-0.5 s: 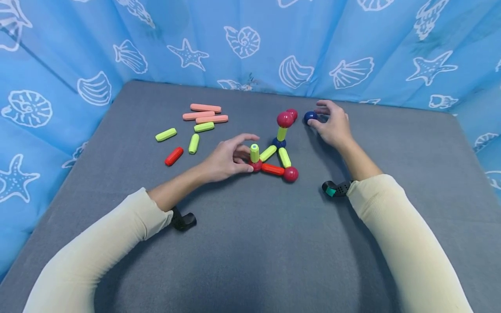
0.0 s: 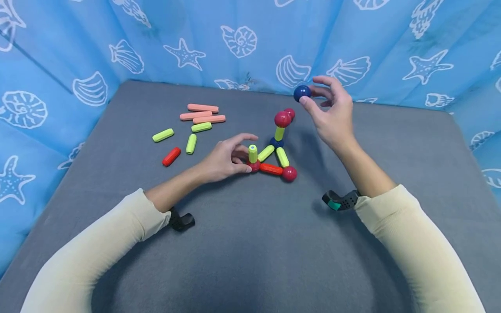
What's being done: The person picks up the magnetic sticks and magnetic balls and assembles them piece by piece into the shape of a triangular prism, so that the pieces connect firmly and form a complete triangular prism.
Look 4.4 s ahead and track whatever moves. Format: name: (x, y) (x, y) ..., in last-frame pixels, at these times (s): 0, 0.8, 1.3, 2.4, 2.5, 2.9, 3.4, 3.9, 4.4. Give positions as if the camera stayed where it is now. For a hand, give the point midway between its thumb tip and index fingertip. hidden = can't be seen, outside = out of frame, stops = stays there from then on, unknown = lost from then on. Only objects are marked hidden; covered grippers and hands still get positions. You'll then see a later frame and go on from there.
blue magnetic ball: (302, 94) (253, 141) (254, 142) (261, 150) (260, 150) (262, 149) stops
left hand: (260, 154) (259, 154) (259, 155) (264, 158) (264, 158) (265, 159) (259, 150) (217, 109) (222, 111)
right hand: (311, 90) (259, 139) (262, 141) (298, 165) (298, 165) (299, 165) stops

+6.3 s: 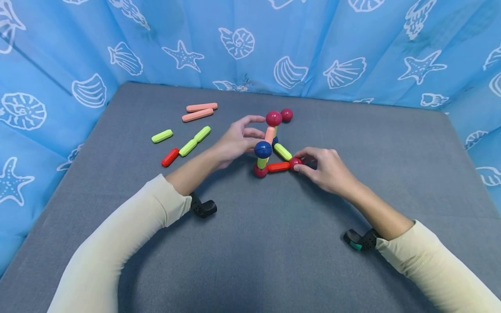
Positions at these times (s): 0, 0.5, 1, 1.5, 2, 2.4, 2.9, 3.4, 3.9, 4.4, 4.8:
short green magnetic stick: (202, 134) (202, 134) (202, 134) (202, 134) (208, 135) (210, 136) (213, 136) (238, 130) (261, 132) (268, 134) (267, 133)
left hand: (270, 130) (268, 130) (229, 119) (204, 133) (214, 131) (216, 134) (218, 133) (240, 126) (262, 126) stops

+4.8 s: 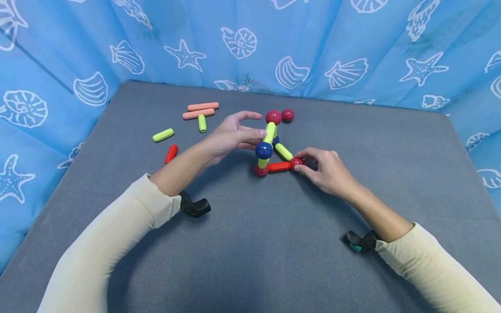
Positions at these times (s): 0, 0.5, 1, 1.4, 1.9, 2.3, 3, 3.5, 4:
blue magnetic ball: (264, 150) (261, 144) (250, 143) (251, 128) stops
short green magnetic stick: (202, 123) (202, 123) (202, 123) (202, 123) (202, 123) (201, 124) (225, 137) (261, 167) (262, 171)
left hand: (268, 125) (267, 129) (261, 150) (259, 141) (254, 133) (207, 110) (226, 127) (268, 162) (268, 169)
right hand: (300, 163) (297, 168) (288, 179) (296, 151) (293, 153) (294, 154) stops

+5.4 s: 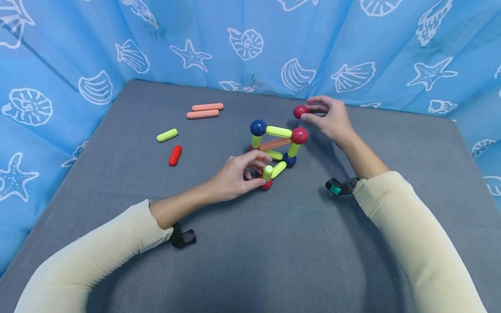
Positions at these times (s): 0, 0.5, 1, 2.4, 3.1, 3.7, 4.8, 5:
red magnetic ball: (300, 112) (291, 132) (269, 164) stops
long pink magnetic stick: (203, 114) (203, 114) (203, 114) (203, 114) (203, 114) (203, 114) (219, 123) (234, 146)
left hand: (273, 172) (274, 173) (273, 172) (273, 173) (274, 173) (248, 145) (221, 119) (236, 137)
right hand: (309, 108) (303, 129) (279, 163) (299, 151) (296, 158) stops

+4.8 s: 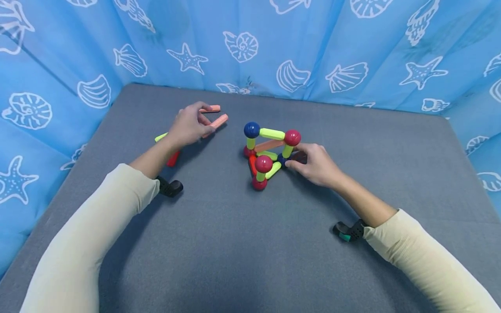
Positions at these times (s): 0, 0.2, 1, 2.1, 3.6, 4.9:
blue magnetic ball: (251, 130) (251, 130) (251, 130) (251, 130) (251, 130) (264, 122)
red magnetic ball: (264, 164) (264, 164) (264, 164) (264, 164) (264, 164) (240, 150)
long pink magnetic stick: (215, 124) (230, 146) (255, 151) (254, 155) (254, 155) (253, 148)
short green magnetic stick: (261, 177) (261, 177) (261, 177) (261, 177) (261, 177) (239, 162)
short red magnetic stick: (173, 159) (173, 159) (173, 159) (174, 158) (257, 144) (253, 136)
left hand: (218, 120) (232, 138) (256, 146) (180, 138) (253, 132) (242, 126)
right hand: (291, 158) (291, 159) (291, 158) (291, 159) (290, 159) (284, 173)

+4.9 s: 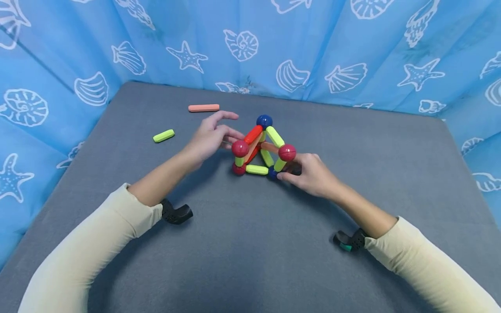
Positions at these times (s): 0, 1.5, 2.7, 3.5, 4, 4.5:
blue magnetic ball: (265, 122) (287, 134) stops
red magnetic ball: (240, 149) (246, 134) stops
long pink magnetic stick: (253, 147) (265, 145) stops
long pink magnetic stick: (204, 108) (207, 107) (228, 149) (255, 159) stops
short green magnetic stick: (275, 136) (281, 150) stops
short green magnetic stick: (239, 161) (245, 147) stops
short red magnetic stick: (253, 135) (267, 134) stops
left hand: (242, 126) (212, 100) (233, 147) (260, 160) (242, 157) (178, 125)
right hand: (284, 172) (288, 151) stops

